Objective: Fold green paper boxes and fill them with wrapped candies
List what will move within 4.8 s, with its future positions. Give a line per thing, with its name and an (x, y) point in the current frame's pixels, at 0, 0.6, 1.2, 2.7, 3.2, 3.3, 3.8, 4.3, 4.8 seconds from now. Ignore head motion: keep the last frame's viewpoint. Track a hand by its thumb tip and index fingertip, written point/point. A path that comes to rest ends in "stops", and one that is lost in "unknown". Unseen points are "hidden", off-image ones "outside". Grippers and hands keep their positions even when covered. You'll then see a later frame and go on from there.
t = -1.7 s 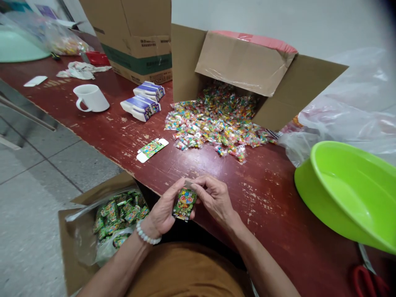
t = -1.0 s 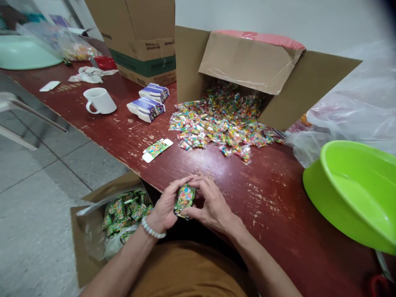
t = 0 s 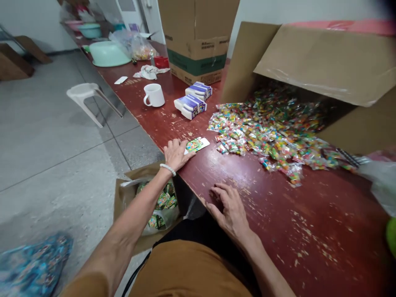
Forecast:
green printed paper box: (196, 145) (216, 166) (224, 208) (220, 205) (227, 204) (227, 204) (221, 218) (217, 211) (222, 207)
left hand: (193, 153)/(186, 143) (211, 176)/(206, 162) (223, 218)/(244, 216) (236, 220)/(231, 226) (228, 204)/(218, 180) (227, 205)/(221, 183) (227, 202)/(222, 194) (219, 187)/(230, 192) (227, 186)/(234, 187)
right hand: (212, 202)/(213, 189) (227, 189)/(232, 176) (228, 204)/(226, 181) (230, 207)/(237, 193) (237, 195)/(240, 182) (236, 197)/(239, 186) (231, 199)/(231, 196) (228, 194)/(228, 199) (231, 191)/(230, 194)

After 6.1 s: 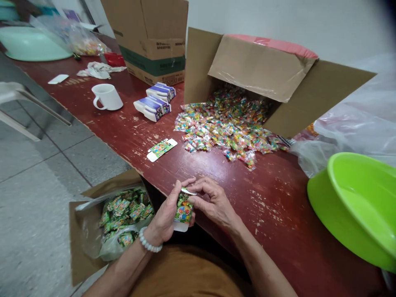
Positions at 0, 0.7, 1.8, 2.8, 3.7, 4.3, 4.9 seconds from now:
green printed paper box: (184, 209) (187, 209) (170, 218) (196, 205) (192, 208) stops
clear packet of colorful candies: (249, 159) (249, 159) (259, 158) hidden hidden hidden hidden
left hand: (183, 180)/(194, 180) (189, 181)/(199, 181) (170, 219)/(168, 211) (203, 218)/(206, 207) (194, 185)/(204, 198) (193, 182)/(205, 184) (194, 186)/(201, 182)
right hand: (191, 196)/(188, 194) (191, 197)/(191, 197) (258, 157)/(258, 159) (204, 200)/(200, 201) (208, 192)/(208, 185) (201, 201)/(197, 203) (185, 226)/(191, 195)

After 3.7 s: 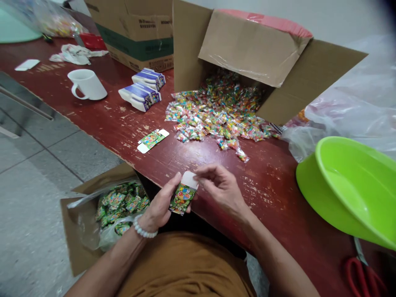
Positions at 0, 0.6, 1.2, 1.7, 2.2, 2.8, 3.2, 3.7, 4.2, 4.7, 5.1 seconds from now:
green printed paper box: (183, 197) (182, 199) (181, 197) (131, 206) hidden hidden hidden hidden hidden hidden hidden
green printed paper box: (153, 139) (153, 139) (153, 139) (153, 139) (150, 142) (172, 184) (172, 200) (177, 195) (180, 203) (187, 186) (188, 192)
left hand: (184, 175)/(196, 186) (183, 172)/(196, 173) (185, 176)/(193, 171) (133, 191)/(138, 186) (154, 148)/(144, 138) (172, 190)/(166, 187) (174, 215)/(190, 208) (181, 209)/(197, 200) (196, 211)/(188, 216) (190, 188)/(186, 178) (188, 189)/(184, 177)
right hand: (199, 180)/(199, 173) (192, 190)/(188, 191) (177, 214)/(182, 185) (164, 218)/(170, 177) (179, 194)/(177, 184) unknown

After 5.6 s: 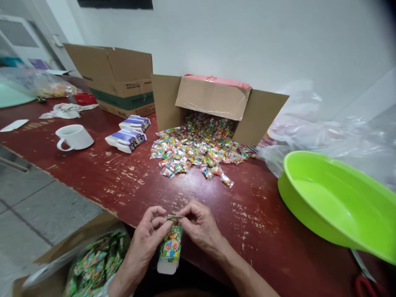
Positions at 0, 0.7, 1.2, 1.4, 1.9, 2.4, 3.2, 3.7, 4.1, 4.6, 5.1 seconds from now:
green printed paper box: (171, 243) (167, 238) (168, 238) (168, 237) (172, 235) (177, 244) (149, 266) (159, 266) (154, 272) (151, 272) (148, 277)
clear packet of colorful candies: (226, 180) (226, 180) (226, 180) (226, 180) (226, 180) (226, 180) (169, 242) (172, 242) (168, 248) hidden hidden
left hand: (173, 220)/(167, 215) (170, 208)/(184, 206) (171, 209)/(187, 208) (173, 209)/(186, 207) (176, 209)/(186, 207) (180, 225)/(184, 217) (160, 270)/(165, 249) (171, 276)/(177, 243) (158, 238)/(175, 247) (162, 240)/(173, 237) (151, 230)/(173, 224)
right hand: (181, 218)/(178, 221) (171, 216)/(174, 217) (175, 215)/(177, 218) (175, 217)/(178, 222) (180, 217)/(184, 222) (203, 195)/(201, 188) (173, 246)/(168, 241) (173, 241)/(170, 234) (173, 233)/(174, 224) (164, 245)/(166, 234) (160, 245)/(165, 247)

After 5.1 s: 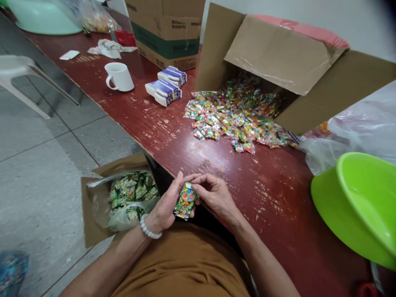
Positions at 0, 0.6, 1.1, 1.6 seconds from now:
green printed paper box: (186, 201) (170, 198) (112, 203) hidden
left hand: (183, 172)/(200, 176) (169, 176)/(179, 173) (96, 191)/(108, 189) unknown
right hand: (192, 185)/(194, 188) (166, 217)/(168, 181) (126, 210)/(120, 183) (135, 156)/(132, 147)

